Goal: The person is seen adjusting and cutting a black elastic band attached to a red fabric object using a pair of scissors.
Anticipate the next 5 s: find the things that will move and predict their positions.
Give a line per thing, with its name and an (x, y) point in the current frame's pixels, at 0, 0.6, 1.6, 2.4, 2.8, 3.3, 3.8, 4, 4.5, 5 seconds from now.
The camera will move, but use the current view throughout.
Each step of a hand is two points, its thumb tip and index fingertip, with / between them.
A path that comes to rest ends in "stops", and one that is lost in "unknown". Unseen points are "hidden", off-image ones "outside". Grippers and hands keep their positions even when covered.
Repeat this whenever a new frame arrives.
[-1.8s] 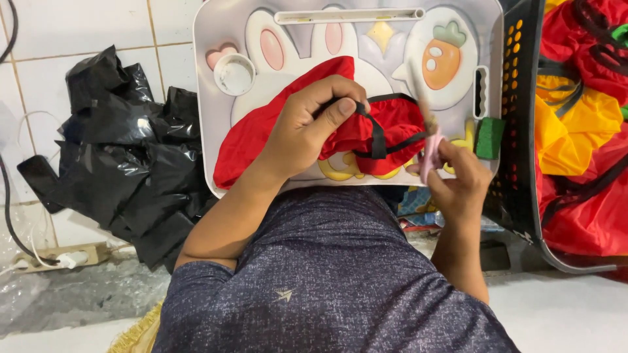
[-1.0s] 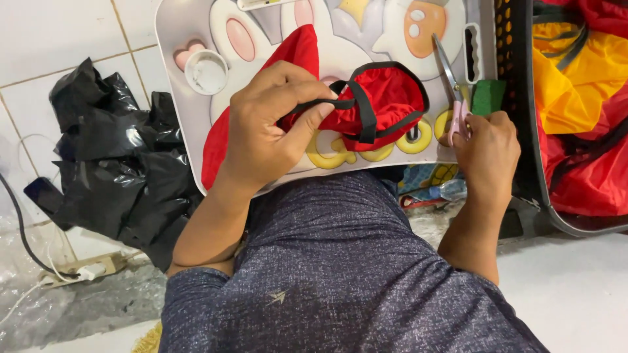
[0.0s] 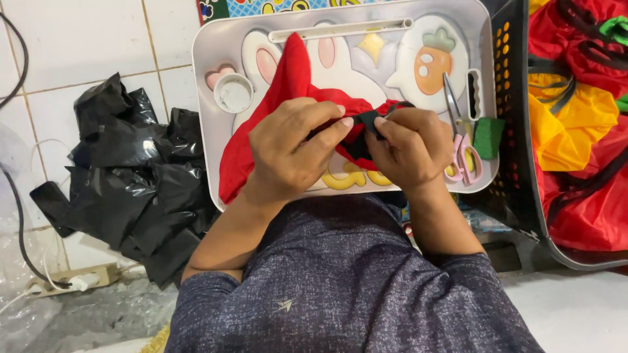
red fabric cover with black elastic trim: (319, 98) (286, 97) (284, 100) (308, 92) (323, 104) (331, 101) (331, 135) (336, 132) (325, 96) (327, 91)
left hand: (347, 118)/(351, 123) (331, 116)/(334, 133) (343, 108)/(338, 120) (341, 114)/(347, 115) (320, 122)/(315, 139) (328, 128)/(335, 115) (312, 124)/(323, 141) (320, 113)/(329, 104) (289, 112)/(284, 126) (303, 109)/(298, 100)
right hand: (374, 116)/(376, 119) (385, 110)/(397, 112) (355, 118)/(379, 113) (396, 98)/(406, 111) (407, 107)/(415, 124) (382, 124)/(381, 107) (386, 114)/(380, 108) (357, 97)/(365, 81) (404, 79)/(409, 92) (386, 86)/(391, 83)

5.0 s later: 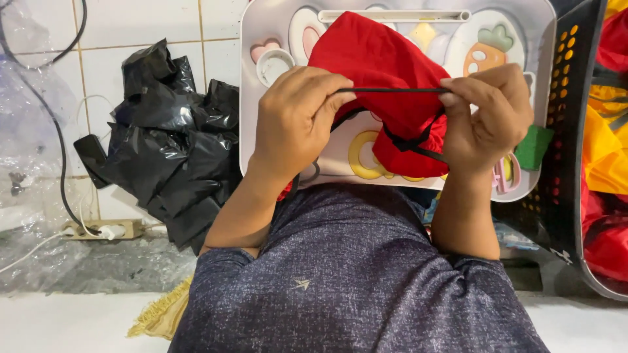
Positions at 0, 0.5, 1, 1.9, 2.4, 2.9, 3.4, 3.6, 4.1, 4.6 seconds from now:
red fabric cover with black elastic trim: (378, 80) (378, 104) (399, 78) (389, 91) (380, 102) (376, 110) (378, 91) (371, 91) (368, 90) (374, 91)
left hand: (351, 95)/(349, 85) (351, 103)/(353, 104) (357, 94)/(367, 95) (378, 114)/(378, 116) (360, 108)/(360, 131) (360, 112)/(367, 127) (377, 125)/(381, 115) (373, 124)/(377, 113) (381, 111)/(377, 126) (380, 110)/(372, 127)
right hand: (439, 84)/(445, 81) (424, 88)/(425, 86) (404, 81)/(395, 95) (445, 108)/(437, 113) (434, 112)/(425, 112) (437, 114)/(427, 116) (400, 123)/(416, 111) (425, 105)/(432, 108) (424, 111)/(424, 108) (437, 109)/(432, 117)

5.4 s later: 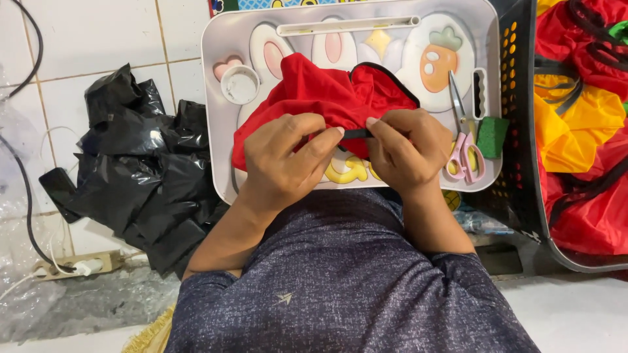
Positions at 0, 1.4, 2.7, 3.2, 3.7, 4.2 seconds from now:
red fabric cover with black elastic trim: (324, 100) (327, 101) (328, 104) (330, 107) (331, 123) (337, 122)
left hand: (334, 127)/(343, 131) (326, 119)/(326, 119) (295, 111)/(287, 129) (324, 119)/(325, 119) (312, 108)/(316, 119) (301, 107)/(304, 116)
right hand: (383, 113)/(369, 123) (389, 92)/(388, 91) (414, 85)/(413, 100) (386, 111)/(380, 95) (373, 111)/(362, 110) (389, 99)/(387, 104)

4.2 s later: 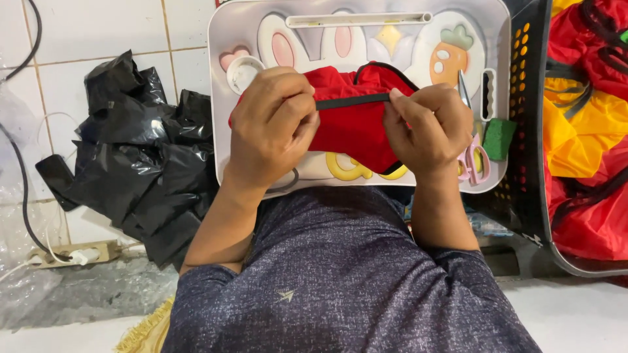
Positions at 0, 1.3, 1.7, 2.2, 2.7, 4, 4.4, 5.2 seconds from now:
red fabric cover with black elastic trim: (343, 116) (344, 123) (329, 110) (333, 108) (342, 97) (336, 98) stops
left hand: (307, 99)/(310, 108) (316, 117)/(318, 109) (211, 84)/(215, 93) (221, 77)/(227, 82) (338, 121)/(340, 113) (356, 126)/(361, 123) (318, 117)/(323, 148) (317, 110)/(320, 141)
right hand: (397, 93)/(395, 98) (362, 110)/(368, 97) (415, 146)/(427, 129) (378, 159)/(391, 124) (353, 155)/(375, 122) (386, 116)/(378, 127) (416, 115)/(412, 121) (399, 112)/(402, 112)

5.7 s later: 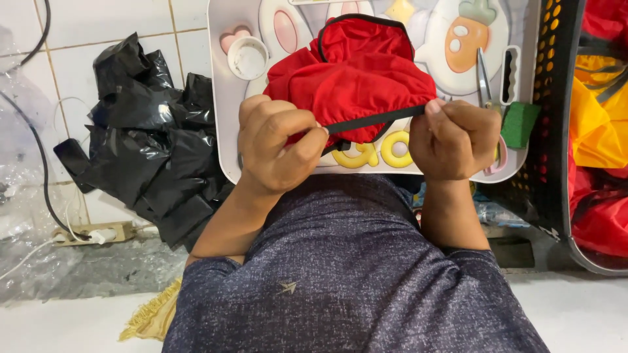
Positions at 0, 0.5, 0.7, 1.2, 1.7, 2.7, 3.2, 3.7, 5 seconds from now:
red fabric cover with black elastic trim: (348, 83) (348, 84) (349, 87) (350, 90) (353, 78) (335, 88) (354, 107) (352, 110) (344, 101)
left hand: (316, 111)/(328, 136) (325, 101)/(334, 114) (337, 97)/(341, 99) (324, 110)/(332, 118) (354, 102)/(357, 105) (282, 117)/(290, 133) (335, 103)/(328, 106) (321, 101)/(323, 109) (327, 113)/(326, 136)
right hand: (440, 99)/(431, 108) (426, 94)/(420, 99) (412, 85)/(400, 86) (420, 91)/(413, 93) (388, 90)/(381, 96) (464, 117)/(469, 108) (430, 88)/(431, 83) (428, 90)/(426, 86) (436, 102)/(428, 111)

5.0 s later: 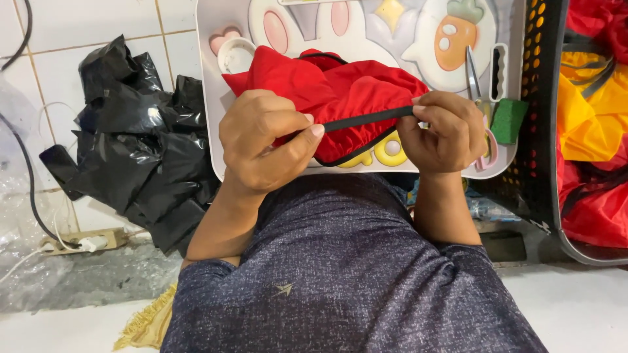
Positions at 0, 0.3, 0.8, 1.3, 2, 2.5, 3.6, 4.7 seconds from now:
red fabric cover with black elastic trim: (334, 100) (333, 101) (330, 100) (338, 97) (338, 91) (330, 88) (325, 88) (328, 103)
left hand: (316, 112)/(316, 135) (319, 125)/(319, 142) (316, 106)/(323, 123) (318, 101)/(318, 112) (340, 112)/(339, 107) (308, 101)/(313, 126) (321, 101)/(323, 106) (313, 123)/(319, 114)
right hand: (425, 99)/(417, 109) (423, 101)/(419, 114) (409, 109)/(399, 107) (418, 101)/(422, 96) (380, 100)/(399, 80) (406, 95)/(398, 105) (401, 90)/(395, 89) (384, 97)/(378, 84)

